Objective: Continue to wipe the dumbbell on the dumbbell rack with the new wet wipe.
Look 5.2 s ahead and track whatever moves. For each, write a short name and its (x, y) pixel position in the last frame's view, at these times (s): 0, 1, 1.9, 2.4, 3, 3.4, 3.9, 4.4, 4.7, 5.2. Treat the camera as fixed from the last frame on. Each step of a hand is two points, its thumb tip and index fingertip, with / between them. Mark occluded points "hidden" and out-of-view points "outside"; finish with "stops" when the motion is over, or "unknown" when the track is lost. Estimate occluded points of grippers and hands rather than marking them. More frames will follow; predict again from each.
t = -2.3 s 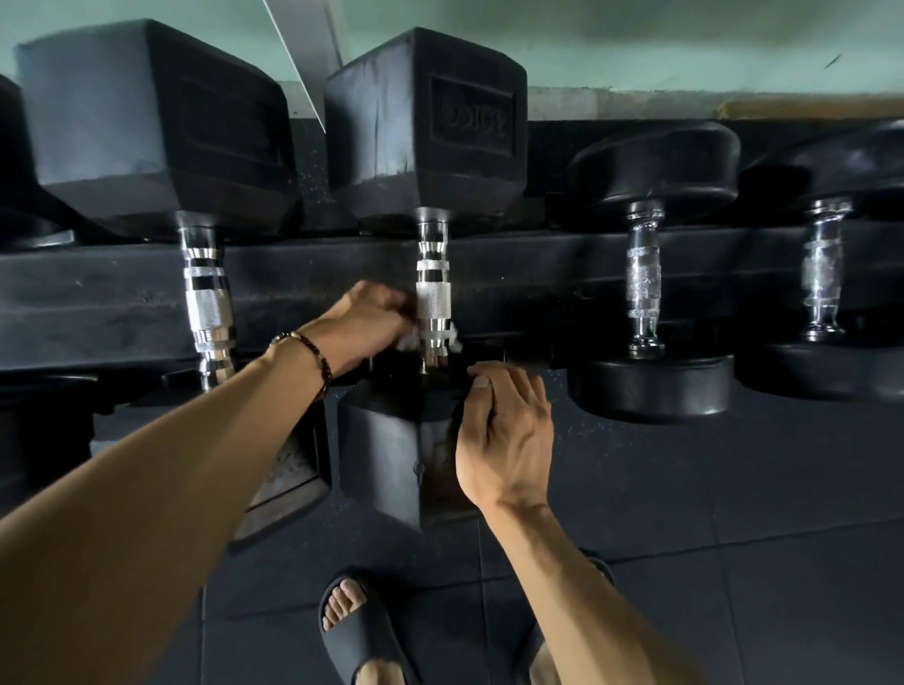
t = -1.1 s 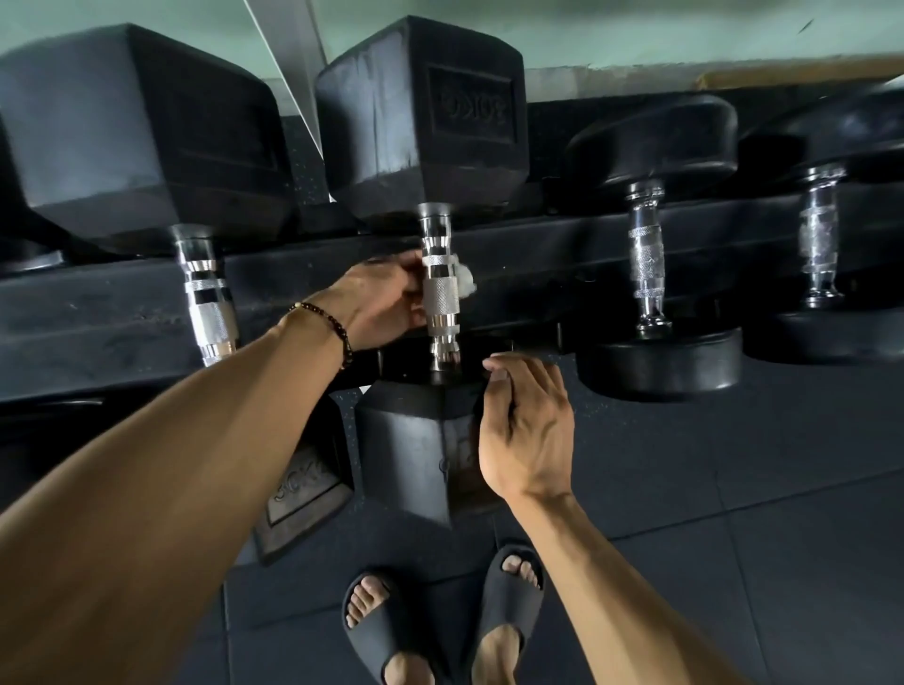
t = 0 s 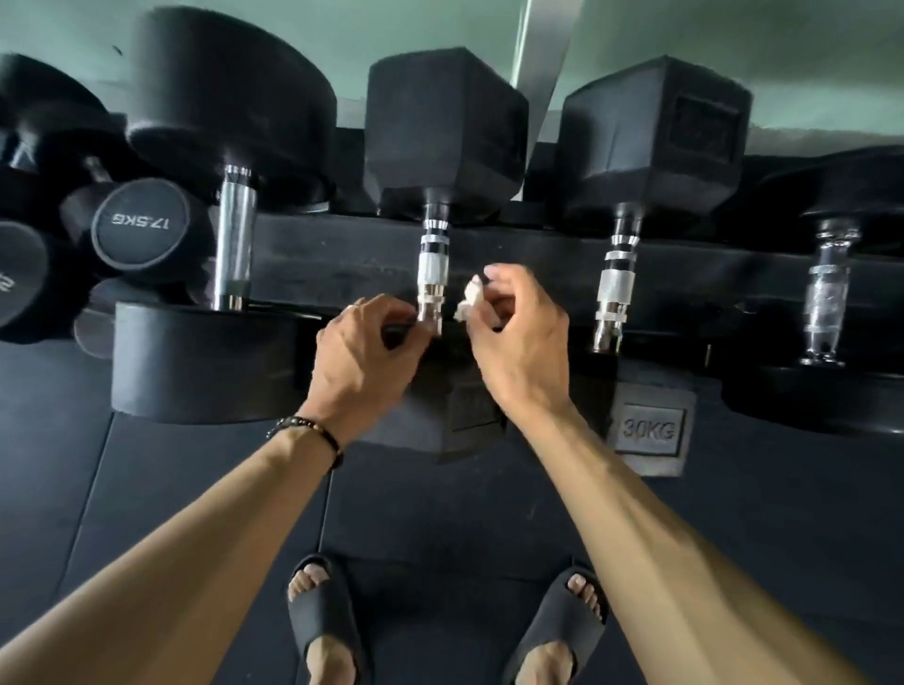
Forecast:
crumpled white wet wipe: (470, 299) (422, 255) (429, 311) (434, 277) (438, 271) (448, 277) (449, 274) (444, 284) (452, 234) (453, 302)
left hand: (429, 319)/(419, 321) (408, 330)/(402, 340) stops
right hand: (473, 299)/(478, 281) (457, 270)/(430, 267) (441, 307)/(430, 316) (451, 277)/(437, 283) (448, 272)/(441, 278) (452, 280)/(444, 276) (461, 268)/(456, 285) (468, 275)/(464, 297) (458, 238)/(447, 241) (455, 307)/(437, 297)

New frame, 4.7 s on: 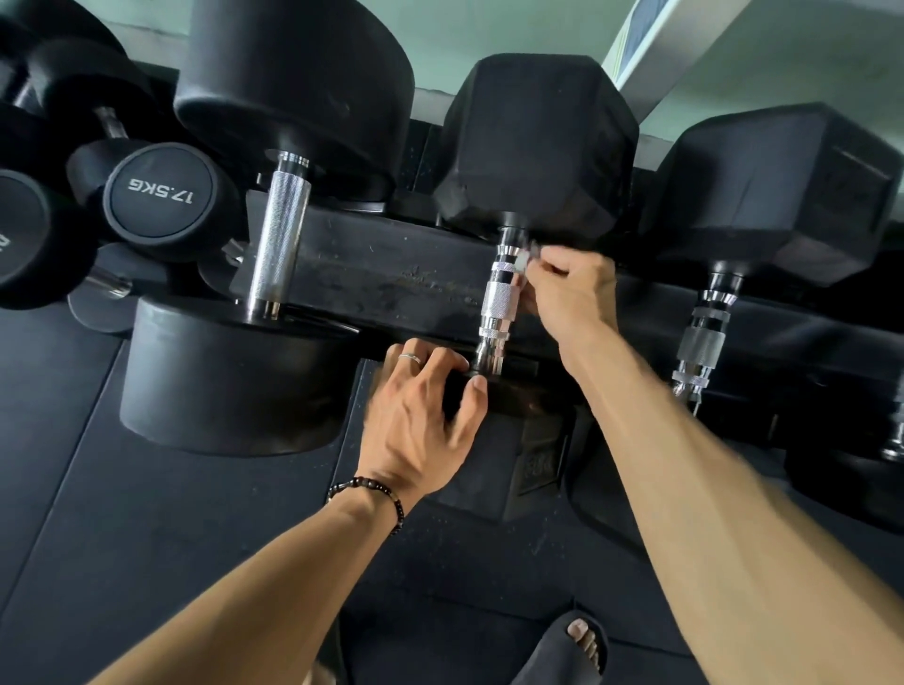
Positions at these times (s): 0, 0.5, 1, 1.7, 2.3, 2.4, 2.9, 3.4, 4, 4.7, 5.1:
crumpled white wet wipe: (525, 263) (512, 336) (490, 272) (520, 342) (516, 317) (500, 287) (503, 265) (507, 271) (493, 340) (486, 331) (483, 325)
left hand: (475, 374)/(458, 373) (473, 374)/(458, 374) (473, 372)/(458, 373) (476, 375)/(460, 374) (521, 318)/(519, 314) (509, 284)/(502, 278) (517, 261)/(498, 278) (516, 267)/(502, 266) (489, 328)/(483, 323) (484, 315)/(483, 309) (489, 314)/(482, 309)
right hand: (532, 268)/(518, 270) (513, 342)/(496, 328) (523, 283)/(509, 257) (528, 336)/(513, 327) (546, 345)/(518, 311) (551, 358)/(529, 330) (524, 375)/(518, 348) (523, 374)/(515, 351) (526, 378)/(515, 355) stops

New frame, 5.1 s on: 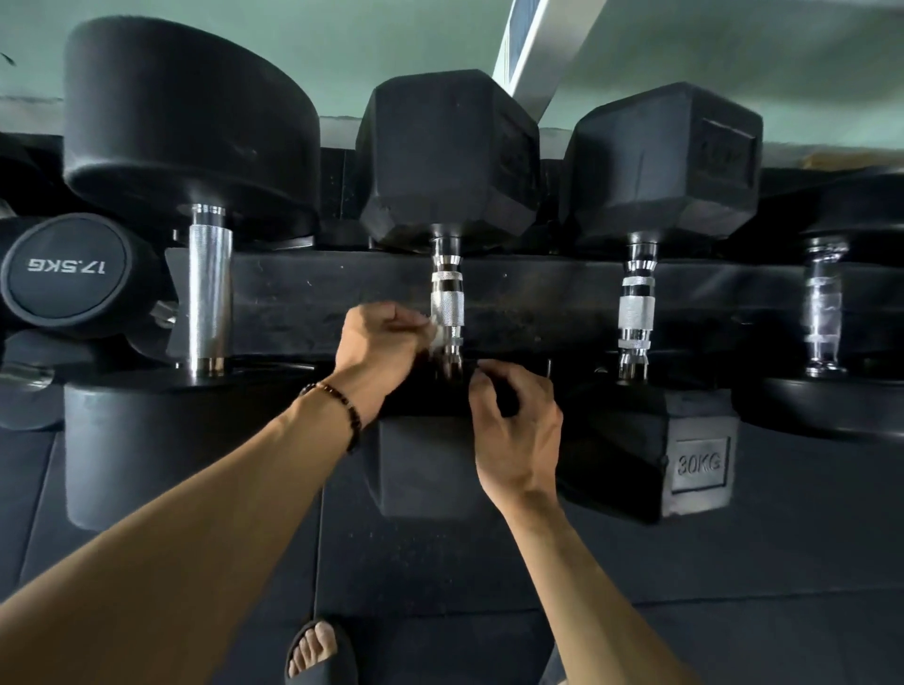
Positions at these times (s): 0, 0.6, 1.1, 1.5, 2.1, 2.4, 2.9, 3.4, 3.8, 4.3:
crumpled white wet wipe: (435, 335) (429, 256) (434, 354) (430, 289) (428, 301) (451, 289) (462, 346) (446, 316) (429, 321) (411, 365)
left hand: (438, 323)/(431, 320) (430, 269)/(426, 259) (429, 341)/(432, 337) (427, 291)/(427, 280) (431, 316)/(445, 314) (431, 303)/(458, 299) (432, 337)/(454, 334) (427, 322)/(448, 311) (425, 338)/(442, 315) (398, 346)/(408, 335)
right hand: (485, 373)/(470, 360) (482, 376)/(463, 379) (485, 376)/(468, 385) (485, 375)/(469, 386) (482, 375)/(465, 388) (483, 377)/(466, 388) (482, 375)/(466, 390) (482, 376)/(466, 389) (483, 376)/(466, 390) (476, 380)/(463, 372)

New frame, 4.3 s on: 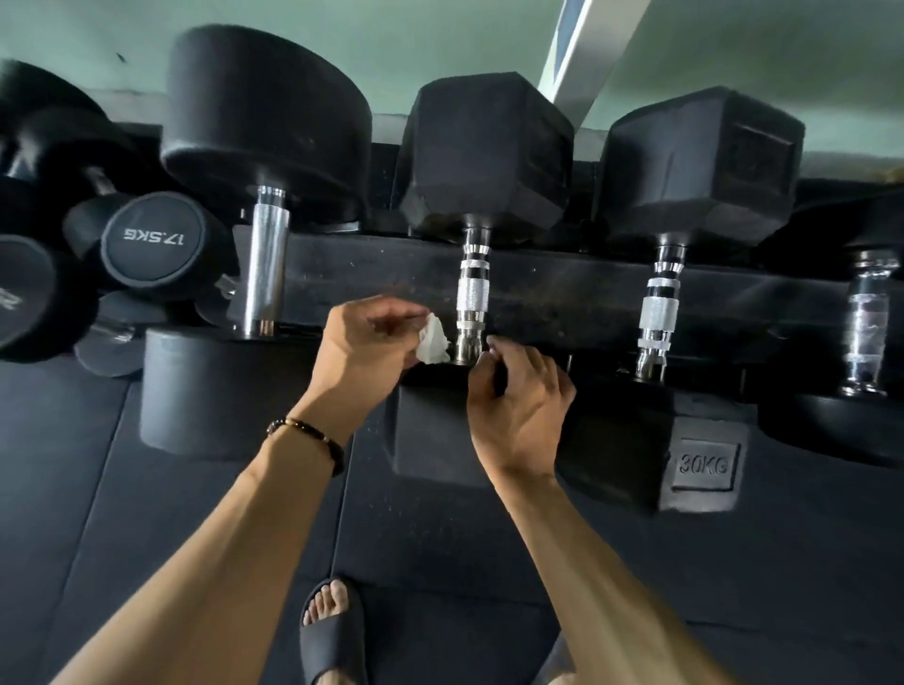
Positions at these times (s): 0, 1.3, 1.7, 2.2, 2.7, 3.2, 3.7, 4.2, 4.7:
crumpled white wet wipe: (432, 340) (268, 204) (261, 215) (244, 262) (241, 313) (246, 229) (262, 315) (263, 282) (271, 291)
left hand: (422, 322)/(431, 313) (198, 320)/(215, 343) stops
right hand: (489, 359)/(480, 353) (269, 202)/(267, 199) (268, 215)/(264, 213) (248, 261)/(247, 270) (251, 305)/(245, 311) (258, 227)/(251, 234) (276, 321)/(259, 320) (269, 269)/(257, 271) (275, 274)/(269, 281)

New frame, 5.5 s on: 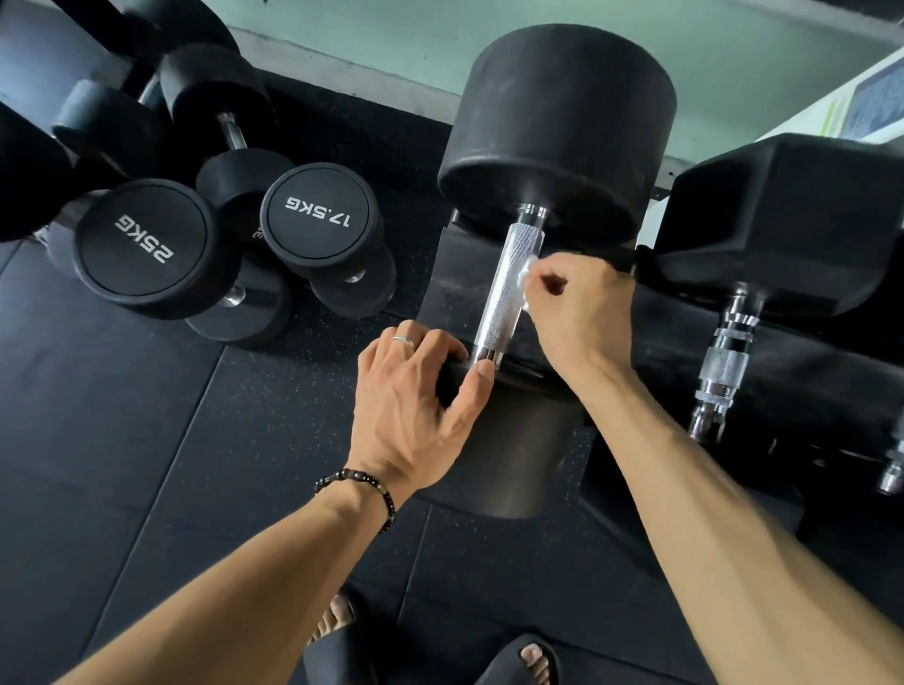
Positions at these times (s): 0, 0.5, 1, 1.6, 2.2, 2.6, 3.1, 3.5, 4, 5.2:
crumpled white wet wipe: (527, 281) (541, 244) (529, 310) (515, 354) (526, 318) (536, 283) (547, 247) (488, 294) (515, 327) (533, 338)
left hand: (481, 357)/(458, 367) (479, 357)/(459, 370) (478, 355)/(458, 370) (479, 356)/(457, 369) (475, 353)/(456, 369) (475, 355)/(456, 370) (475, 354)/(456, 371) (475, 353)/(456, 371) (474, 352)/(455, 369) (512, 347)/(507, 294)
right hand: (536, 273)/(527, 296) (548, 249)/(537, 238) (527, 305)/(522, 301) (519, 365)/(511, 356) (524, 329)/(520, 309) (532, 295)/(529, 271) (541, 265)/(544, 241) (526, 318)/(515, 292) (520, 327)/(516, 306) (547, 336)/(541, 312)

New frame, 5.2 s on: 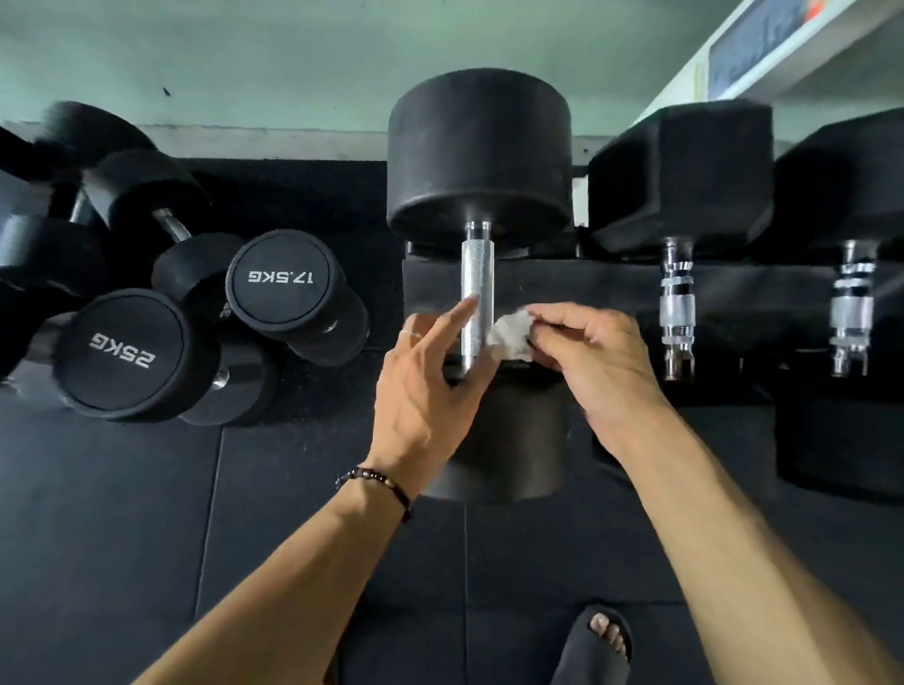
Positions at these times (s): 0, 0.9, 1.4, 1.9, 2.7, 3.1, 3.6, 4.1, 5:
crumpled white wet wipe: (511, 335) (480, 246) (489, 268) (482, 353) (477, 316) (473, 284) (469, 299) (467, 250) (461, 337)
left hand: (497, 347)/(478, 304) (472, 237)/(479, 244) (490, 260)/(480, 268) (496, 349)/(481, 345) (482, 315)/(464, 313) (467, 284)/(455, 277) (482, 295)/(475, 288) (476, 246)/(464, 240) (462, 333)/(455, 330)
right hand: (523, 329)/(511, 312) (533, 345)/(519, 336) (533, 350)/(514, 350) (535, 351)/(517, 355) (532, 359)/(518, 363) (530, 358)/(516, 375) (531, 359)/(517, 375) (531, 362)/(515, 370) (516, 361)/(524, 355)

